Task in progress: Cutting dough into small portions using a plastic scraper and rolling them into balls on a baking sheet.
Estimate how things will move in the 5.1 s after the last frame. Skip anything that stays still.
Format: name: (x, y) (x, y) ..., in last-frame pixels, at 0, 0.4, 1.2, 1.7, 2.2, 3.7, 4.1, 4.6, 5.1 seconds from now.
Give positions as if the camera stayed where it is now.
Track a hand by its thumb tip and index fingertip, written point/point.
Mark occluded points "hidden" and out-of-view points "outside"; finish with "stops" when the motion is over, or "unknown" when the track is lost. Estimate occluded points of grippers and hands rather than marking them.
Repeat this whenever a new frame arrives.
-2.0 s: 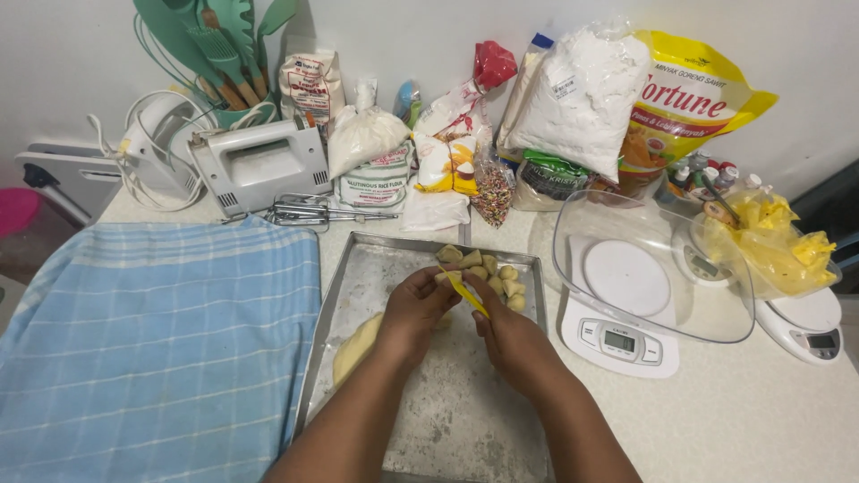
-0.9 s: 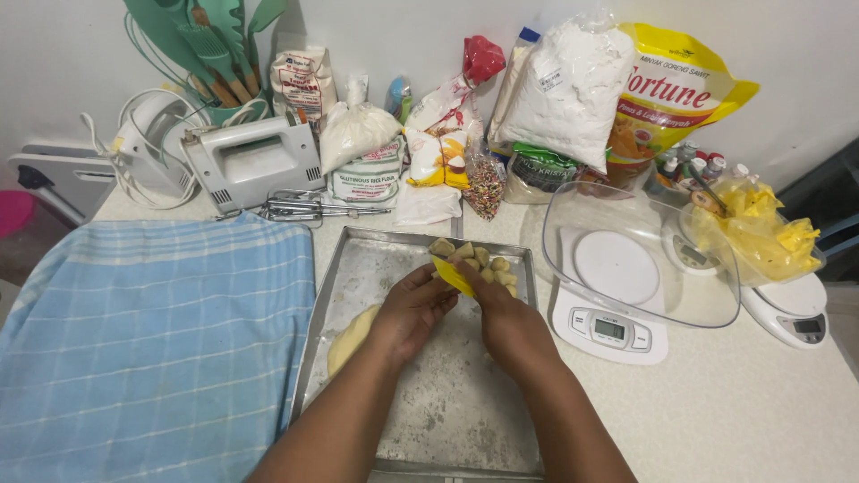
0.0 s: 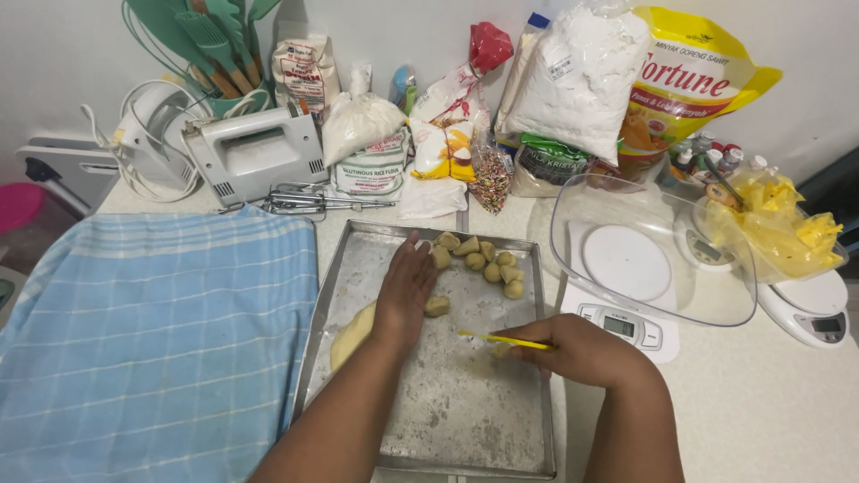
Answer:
yellow plastic scraper: (507, 341) (508, 294) (503, 276) (498, 277) (475, 271) (471, 307) (459, 272) (622, 193) (655, 200)
small dough piece: (438, 306) (436, 285) (477, 289) (473, 286) (459, 291) hidden (457, 294) (593, 235) (608, 251)
left hand: (411, 249)/(413, 230) (449, 291)/(442, 274) (475, 293)/(475, 284) (463, 292)/(460, 287) (450, 300)/(444, 291) (431, 299)/(429, 299) (429, 299)/(429, 287) (434, 298)/(433, 293) (435, 295)/(434, 294)
right hand: (516, 349)/(496, 339) (522, 315)/(511, 302) (481, 299)/(485, 278) (479, 292)/(482, 271) (487, 295)/(490, 282) (502, 340)/(500, 323) (466, 304)/(476, 273) (600, 244)/(613, 218) (641, 228)/(649, 239)

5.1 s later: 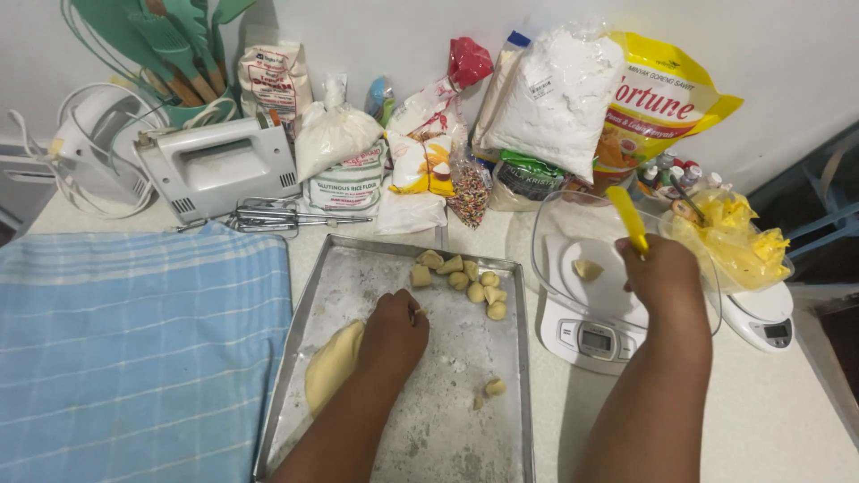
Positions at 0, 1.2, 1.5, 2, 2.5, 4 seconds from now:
yellow plastic scraper: (628, 219) (632, 228) (625, 231) (597, 244) (596, 238) (582, 247)
small dough piece: (587, 270) (587, 270) (587, 270) (587, 268) (587, 269) (493, 277)
left hand: (417, 317)/(415, 315) (427, 303)/(414, 318) (426, 305)/(415, 317) (433, 316)/(424, 318) (502, 400)/(512, 392) (494, 270)/(480, 258)
right hand: (616, 246)/(623, 256) (628, 247)/(625, 268) (622, 249)/(621, 264) (610, 277)/(608, 261) (606, 267)/(601, 263) (550, 273)/(553, 261)

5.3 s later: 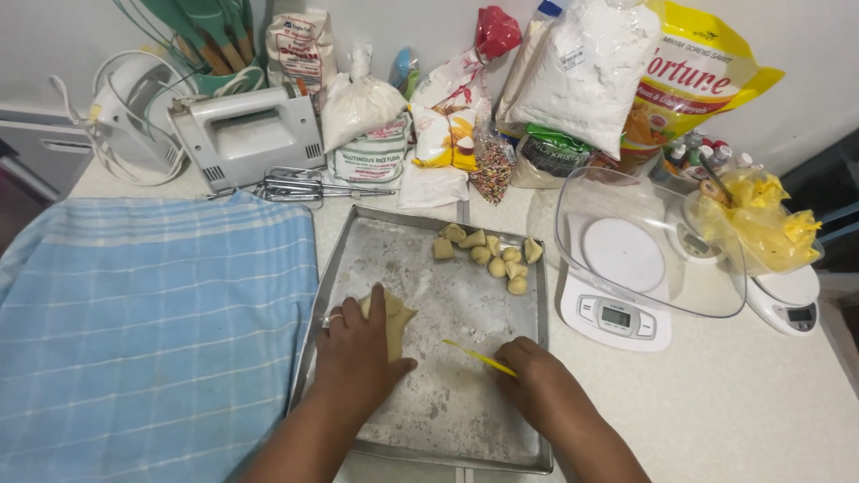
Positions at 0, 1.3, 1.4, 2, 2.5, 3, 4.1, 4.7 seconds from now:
yellow plastic scraper: (483, 358) (521, 319) (540, 315) (590, 273) (523, 265) (444, 235) (432, 286) (428, 282)
large lump of dough: (383, 326) (449, 329) (456, 344) (478, 351) (438, 340) (400, 296) (346, 322) (341, 324)
left hand: (417, 364)/(376, 284) (451, 325)/(450, 302) (466, 332)/(461, 309) (457, 385)/(473, 346) (402, 374)/(417, 335) (384, 317)/(377, 286) (425, 304)/(417, 302) (410, 318)/(418, 302)
right hand: (499, 377)/(496, 370) (476, 357)/(479, 267) (463, 325)/(471, 295) (517, 293)/(528, 280) (485, 300)/(479, 292) (439, 264)/(431, 262) (455, 320)/(446, 332) (447, 320)/(448, 302)

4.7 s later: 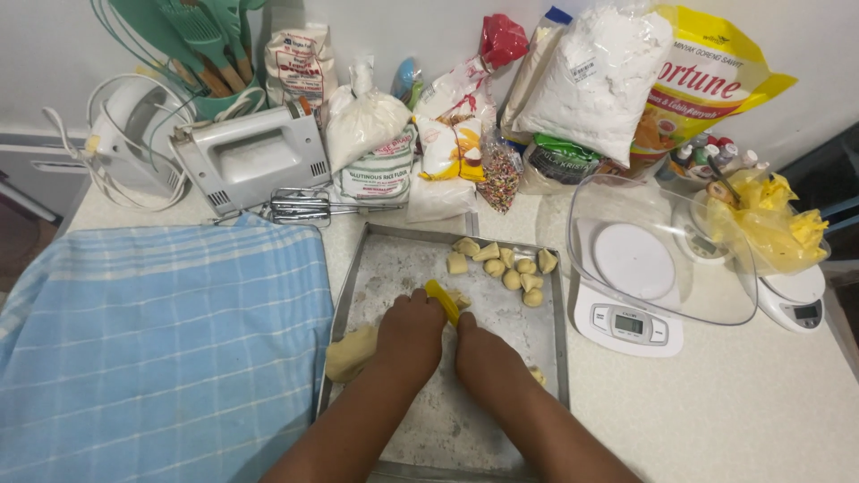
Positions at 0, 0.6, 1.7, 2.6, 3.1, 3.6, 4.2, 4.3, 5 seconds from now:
yellow plastic scraper: (444, 301) (452, 314) (543, 290) (568, 267) (553, 277) (533, 286) (523, 288) (531, 287) (518, 278)
short strip of dough: (460, 301) (460, 301) (489, 318) (485, 319) (491, 321) (484, 317) (487, 320) (486, 315) (468, 317)
left hand: (425, 332)/(432, 316) (439, 312)/(424, 294) (494, 330)/(498, 310) (477, 330)/(488, 311) (476, 329)/(485, 317) (486, 329)/(486, 309) (477, 314)/(488, 301) (492, 330)/(492, 301) (464, 330)/(455, 325)
right hand: (467, 340)/(464, 319) (468, 354)/(468, 337) (498, 341)/(499, 298) (504, 312)/(501, 310) (488, 333)/(487, 314) (486, 345)/(482, 298) (492, 335)/(488, 306) (493, 328)/(492, 323) (532, 309)/(531, 308)

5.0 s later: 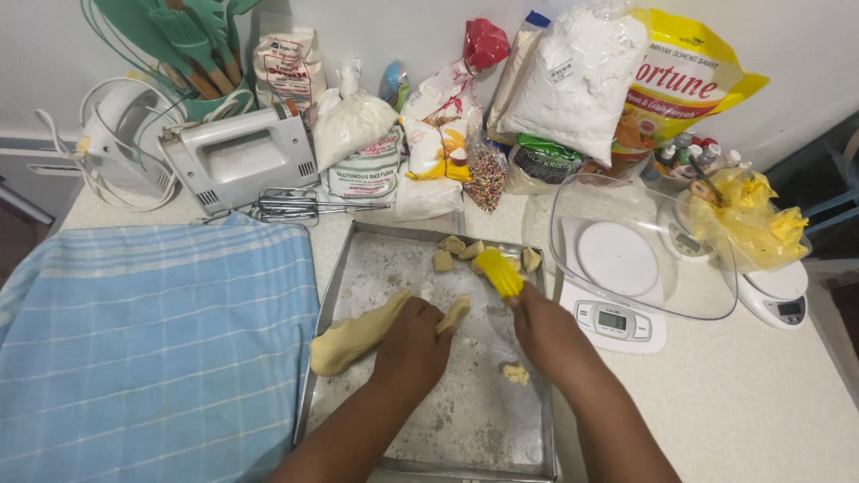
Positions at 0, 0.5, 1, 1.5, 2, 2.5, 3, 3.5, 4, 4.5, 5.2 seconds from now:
yellow plastic scraper: (501, 274) (460, 313) (454, 309) (464, 327) (459, 279) (637, 200) (659, 194) (647, 202) (641, 208) (616, 228) (461, 258)
small dough piece: hidden (461, 300) (461, 300) (461, 300) (457, 310) (615, 248) (622, 261) (622, 261) (622, 261) (619, 258) (552, 260)
right hand: (513, 304)/(514, 304) (479, 343)/(479, 340) (479, 347)/(476, 323) (485, 366)/(482, 356) (463, 310)/(471, 290) (613, 250)/(637, 242) (652, 228)/(648, 226) (640, 231)/(646, 236) (633, 234)/(649, 242) (618, 266)/(632, 260) (480, 289)/(482, 277)

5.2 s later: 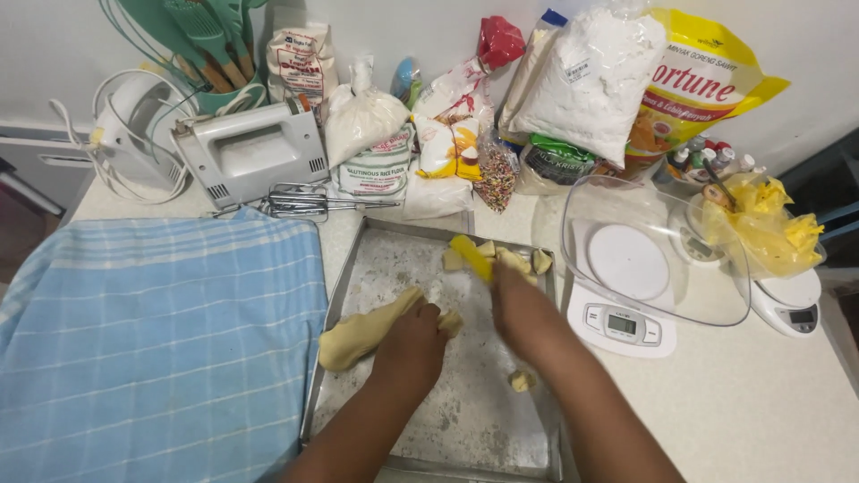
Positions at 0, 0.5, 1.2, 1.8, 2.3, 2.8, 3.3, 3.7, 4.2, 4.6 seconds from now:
yellow plastic scraper: (472, 258) (455, 326) (443, 314) (477, 324) (472, 277) (625, 221) (651, 204) (640, 215) (635, 221) (618, 235)
small dough piece: (562, 262) (508, 263) stops
short strip of dough: (448, 322) (448, 330) (450, 326) (451, 323) (468, 309) (624, 261) stops
right hand: (491, 290)/(493, 278) (475, 366)/(471, 351) (460, 350)/(458, 339) (478, 353)/(488, 350) (466, 319)/(469, 300) (630, 260)/(632, 244) (653, 224)/(660, 229) (644, 234)/(653, 240) (651, 252)/(639, 247) (635, 271)/(628, 255)

